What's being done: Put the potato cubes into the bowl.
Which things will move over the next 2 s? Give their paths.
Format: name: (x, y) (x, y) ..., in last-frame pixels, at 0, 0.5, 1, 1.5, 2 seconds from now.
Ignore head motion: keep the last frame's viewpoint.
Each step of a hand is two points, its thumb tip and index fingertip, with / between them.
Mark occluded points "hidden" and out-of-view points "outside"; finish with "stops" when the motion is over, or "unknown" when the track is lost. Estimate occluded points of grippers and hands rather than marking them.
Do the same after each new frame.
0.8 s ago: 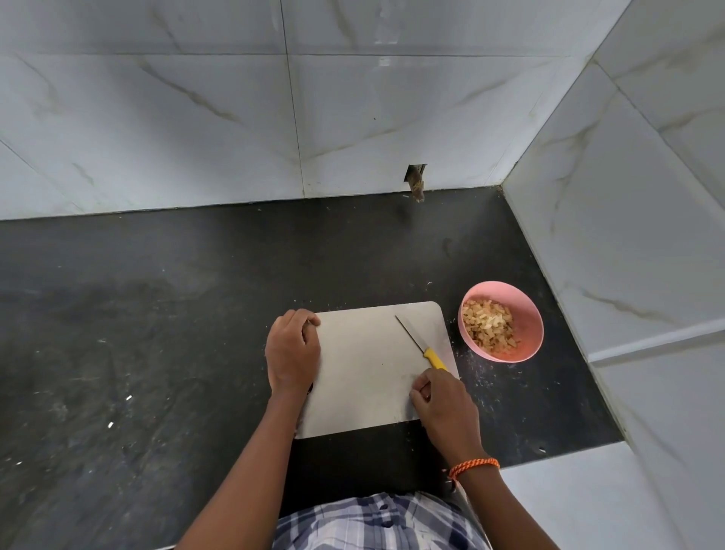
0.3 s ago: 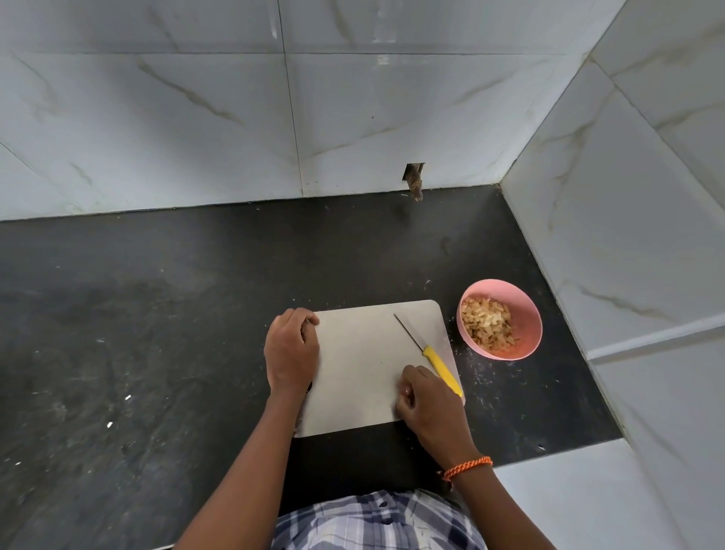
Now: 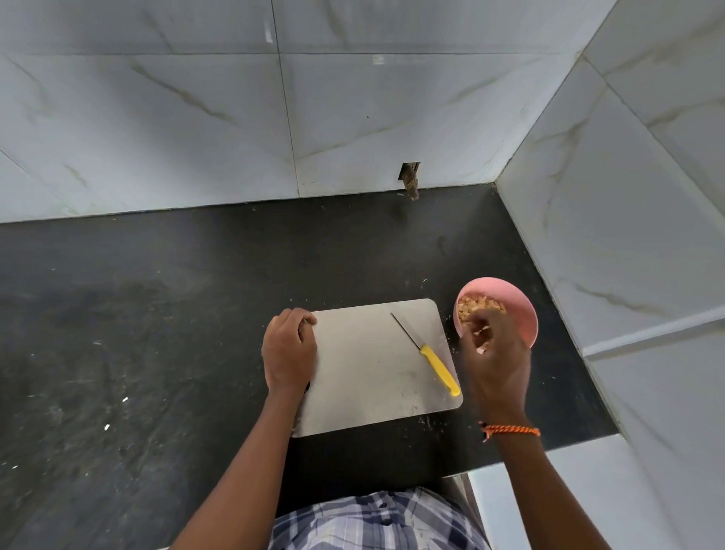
left hand: (297, 326)/(312, 327) (298, 327)/(312, 326) (299, 332)/(310, 329) (299, 336)/(314, 334) (302, 346)/(320, 341)
right hand: (464, 331)/(476, 318) (475, 334)/(485, 323) (437, 368)/(437, 354) (424, 367)/(432, 345) (466, 352)/(471, 338)

